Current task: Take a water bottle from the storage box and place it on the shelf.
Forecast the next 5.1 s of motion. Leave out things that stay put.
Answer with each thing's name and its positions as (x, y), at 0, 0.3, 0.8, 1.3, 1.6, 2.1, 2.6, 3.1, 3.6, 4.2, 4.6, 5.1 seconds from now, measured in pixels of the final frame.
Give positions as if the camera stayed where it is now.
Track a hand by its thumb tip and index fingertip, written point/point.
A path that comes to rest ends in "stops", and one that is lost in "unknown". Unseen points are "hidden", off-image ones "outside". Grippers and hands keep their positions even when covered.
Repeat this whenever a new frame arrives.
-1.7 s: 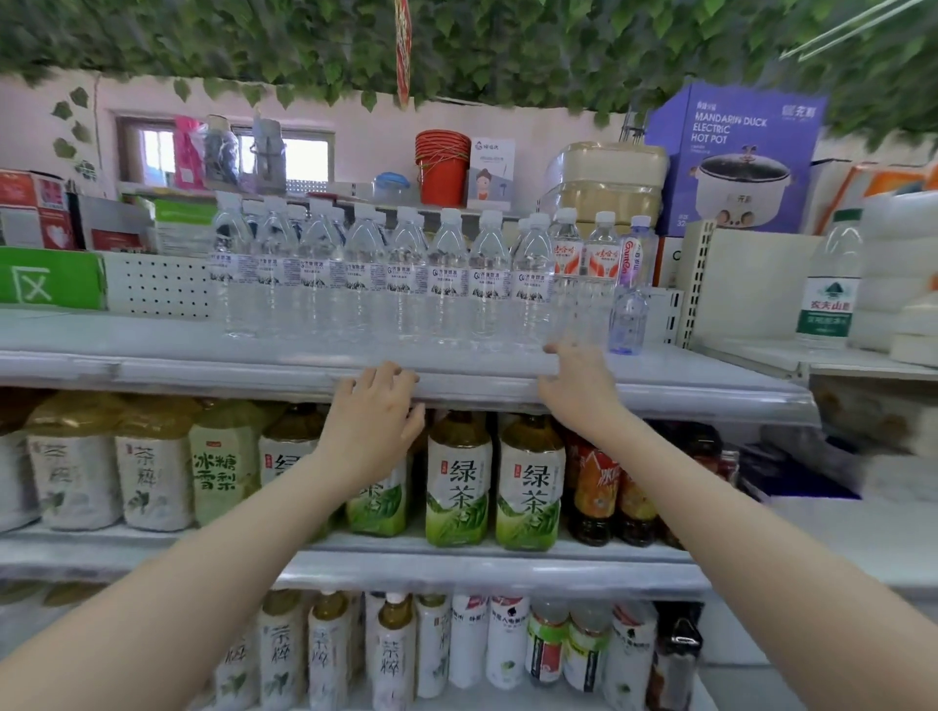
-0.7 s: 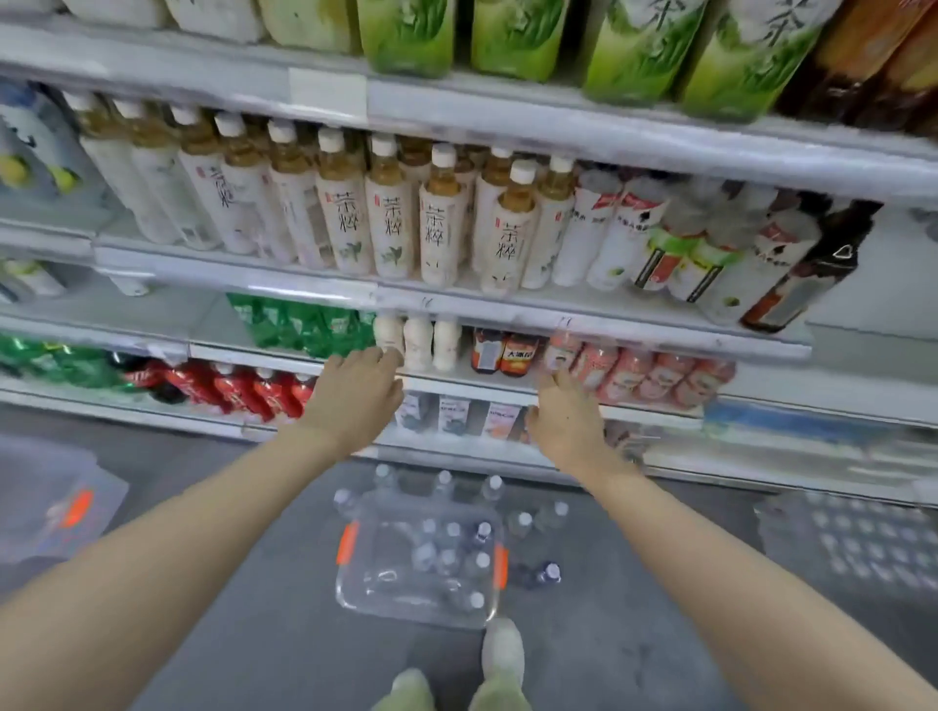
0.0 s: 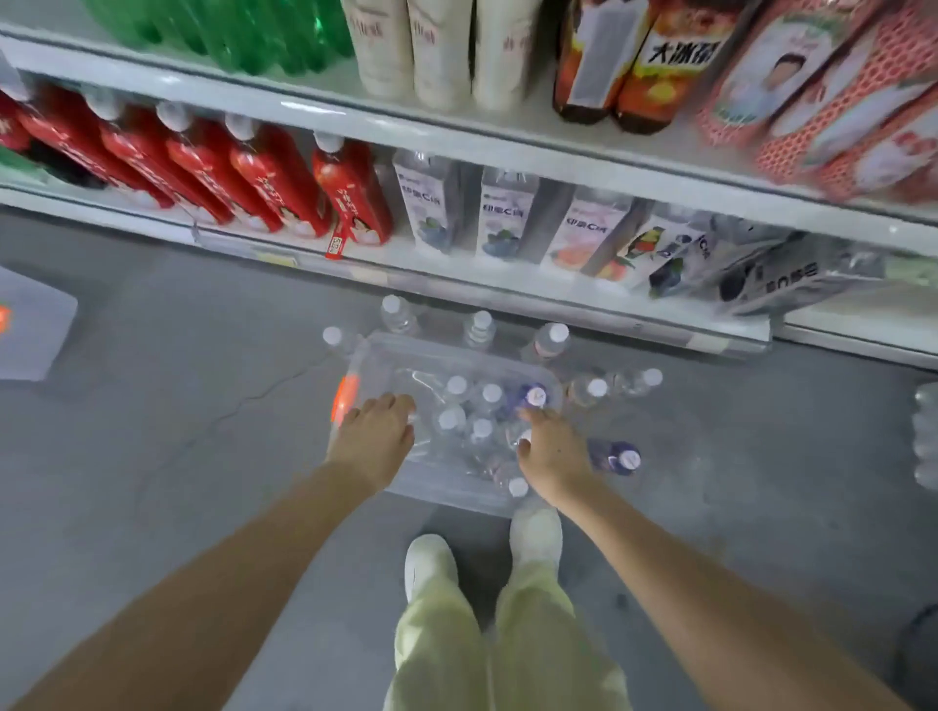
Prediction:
clear water bottle with white-purple label: (451, 422) (451, 422) (454, 423) (422, 409) (405, 371) hidden hidden hidden hidden hidden hidden hidden
clear water bottle with white-purple label: (481, 432) (481, 432) (480, 432) (489, 420) (515, 396) hidden hidden hidden hidden hidden hidden hidden
left hand: (406, 418)/(408, 402) (436, 440)/(438, 409) (442, 428)/(443, 416) (415, 411)/(419, 389) (390, 361)/(397, 324) unknown
right hand: (526, 433)/(520, 408) (494, 446)/(494, 417) (482, 434)/(483, 420) (492, 417)/(506, 404) (520, 386)/(542, 370) unknown

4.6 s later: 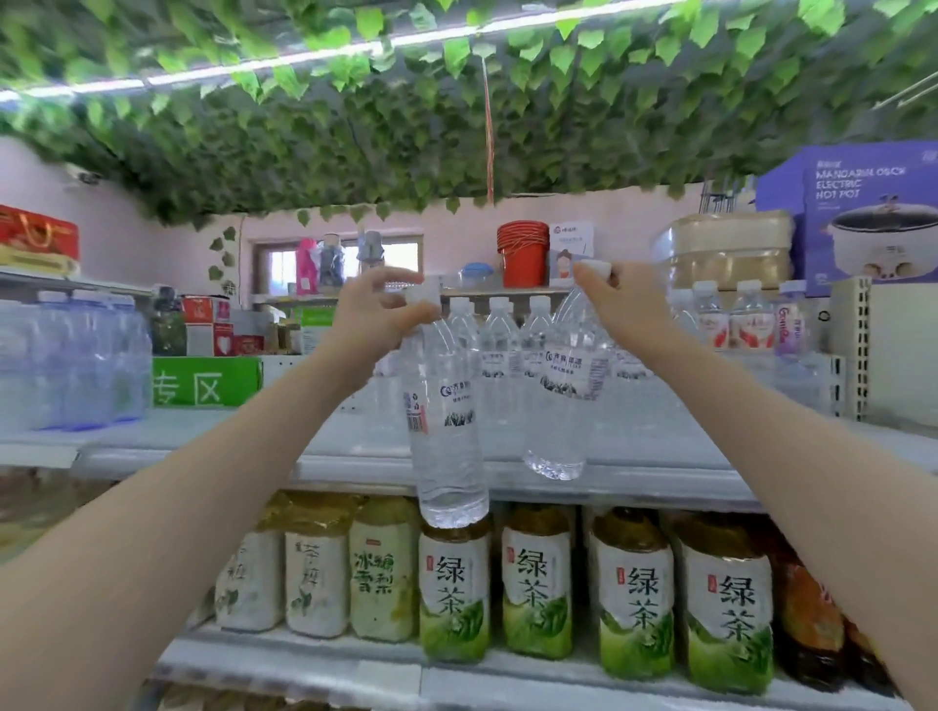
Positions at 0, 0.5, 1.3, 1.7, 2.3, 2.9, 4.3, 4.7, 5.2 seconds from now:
clear water bottle with white-purple label: (444, 410) (297, 386) (301, 385) (301, 383) (284, 395) (322, 391) (436, 359) (433, 360) (426, 360)
clear water bottle with white-purple label: (569, 374) (407, 357) (378, 367) (380, 367) (379, 365) stops
left hand: (442, 315)/(426, 286) (268, 297)/(258, 268) (266, 304)/(261, 279) (264, 299)/(258, 277) (245, 313)/(239, 285) (266, 302)/(255, 279) (340, 451)/(351, 434) (340, 460)/(346, 441) (342, 462)/(347, 436)
right hand: (574, 265)/(592, 293) (379, 259)/(401, 288) (338, 304)/(376, 317) (340, 410)/(391, 385) (344, 406)/(393, 384) (256, 422)/(312, 391) (369, 402)/(442, 359) (389, 415)/(443, 372) (391, 410)/(433, 377)

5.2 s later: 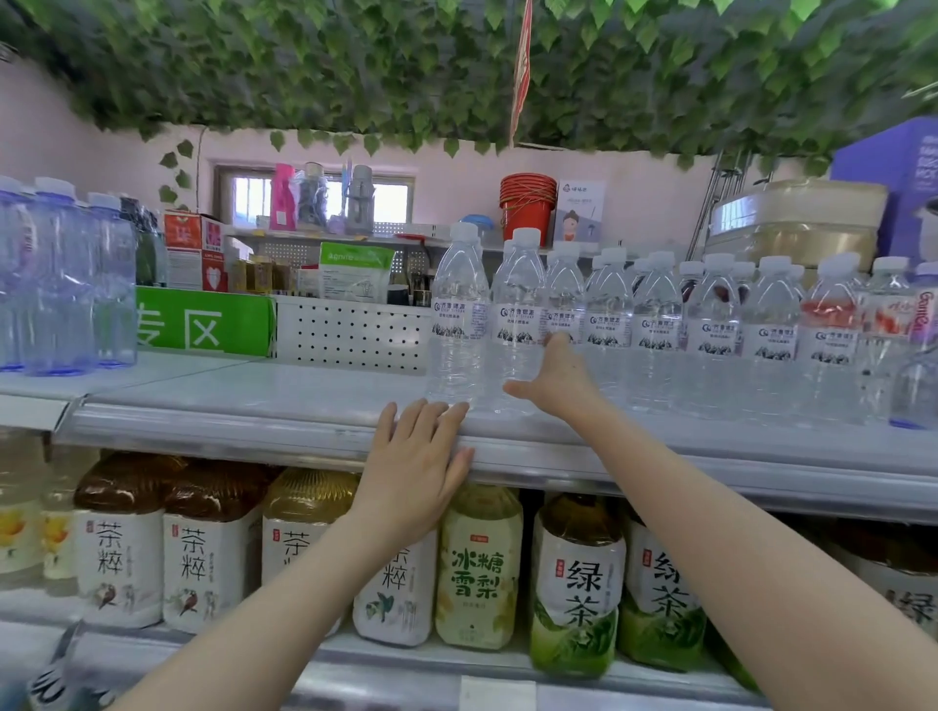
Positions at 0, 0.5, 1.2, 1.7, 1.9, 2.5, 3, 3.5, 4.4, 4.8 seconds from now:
left hand: (462, 445)/(453, 411) (461, 446)/(454, 413) (494, 493)/(485, 433) outside outside outside outside outside outside outside
right hand: (503, 380)/(547, 341) (496, 381)/(538, 342) (657, 519)/(651, 471) outside outside outside outside outside outside outside

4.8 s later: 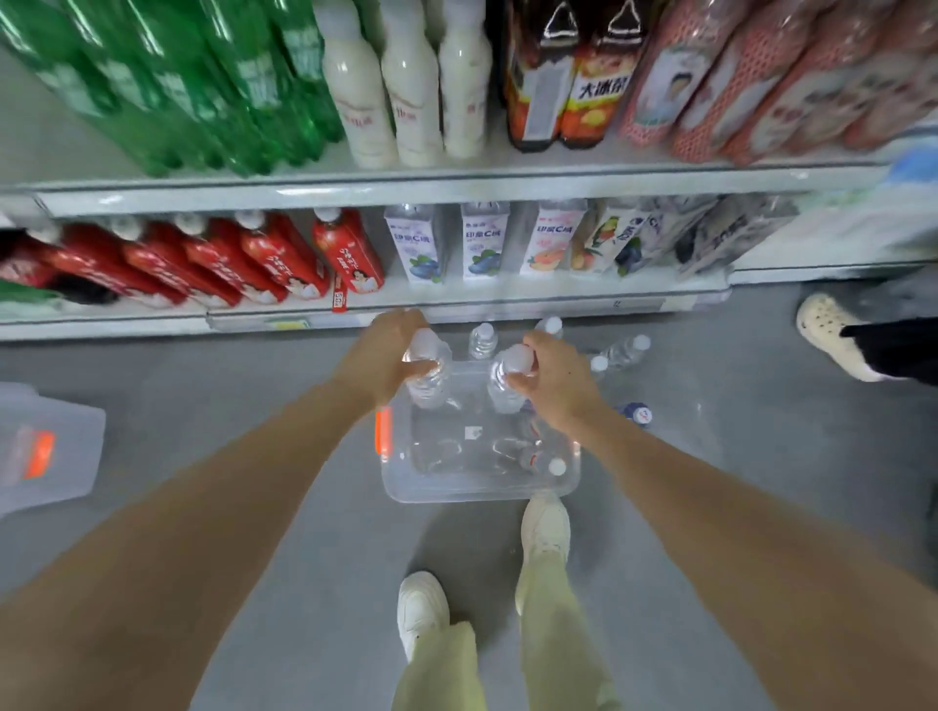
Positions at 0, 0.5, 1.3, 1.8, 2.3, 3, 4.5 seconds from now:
clear water bottle with white-purple label: (510, 378) (664, 24) hidden hidden hidden hidden hidden
right hand: (505, 373)/(512, 355) outside unknown

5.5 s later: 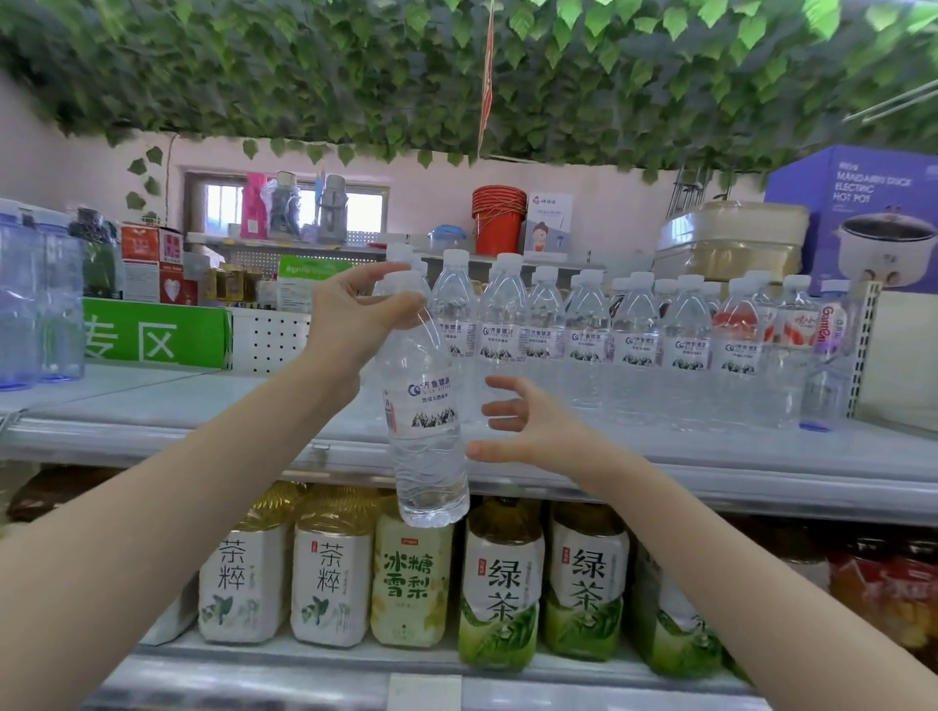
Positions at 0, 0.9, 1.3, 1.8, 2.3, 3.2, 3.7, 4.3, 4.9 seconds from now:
clear water bottle with white-purple label: (422, 403) (591, 367) (600, 330) (567, 344) (561, 342) (548, 342) (548, 342) (548, 342) hidden
left hand: (430, 297)/(416, 266) (530, 330)/(522, 299) (505, 418)/(505, 407) (505, 442)/(495, 435) (502, 440)/(490, 437) (502, 439)/(487, 424) (495, 548)/(485, 497) outside outside
right hand: (460, 450)/(481, 379) (583, 446)/(598, 380) (566, 391)/(612, 351) (535, 401)/(605, 349) (550, 408)/(589, 360) (584, 417)/(599, 385) (677, 526)/(664, 474) outside outside

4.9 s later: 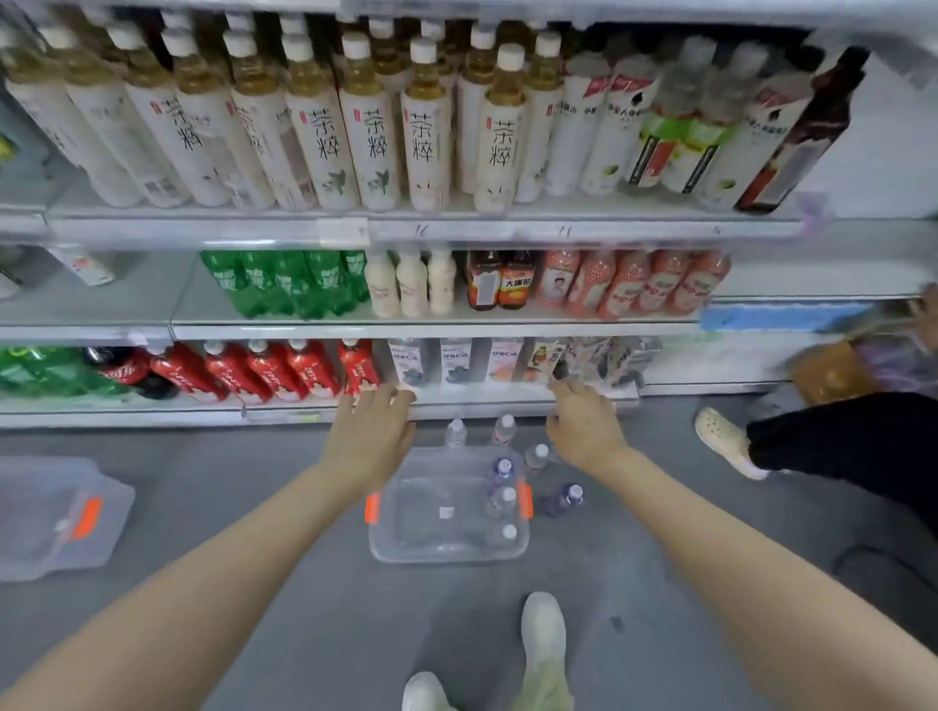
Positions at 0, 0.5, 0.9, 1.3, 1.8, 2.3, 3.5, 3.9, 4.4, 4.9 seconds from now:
clear water bottle with red label: (501, 532) (501, 532) (501, 532) (501, 532) (504, 529) (529, 505) (561, 499) (583, 473) (643, 413) (838, 229)
clear water bottle with red label: (501, 500) (501, 500) (501, 500) (501, 500) (501, 500) (501, 500) (508, 498) (522, 467) (555, 373) (612, 176)
left hand: (404, 422)/(405, 395) (462, 469)/(459, 452) (476, 499)/(475, 486) (471, 520)/(469, 509) (470, 525)/(469, 516) (488, 506)/(487, 498) (507, 502)/(504, 490) (524, 467)/(520, 456) (560, 364)/(555, 348) (668, 1)/outside
right hand: (558, 416)/(553, 382) (571, 467)/(565, 449) (543, 529)/(535, 511) (512, 539)/(509, 522) (507, 532)/(506, 524) (533, 507)/(538, 498) (560, 501)/(565, 494) (582, 475)/(588, 467) (647, 392)/(661, 388) (900, 94)/(901, 116)

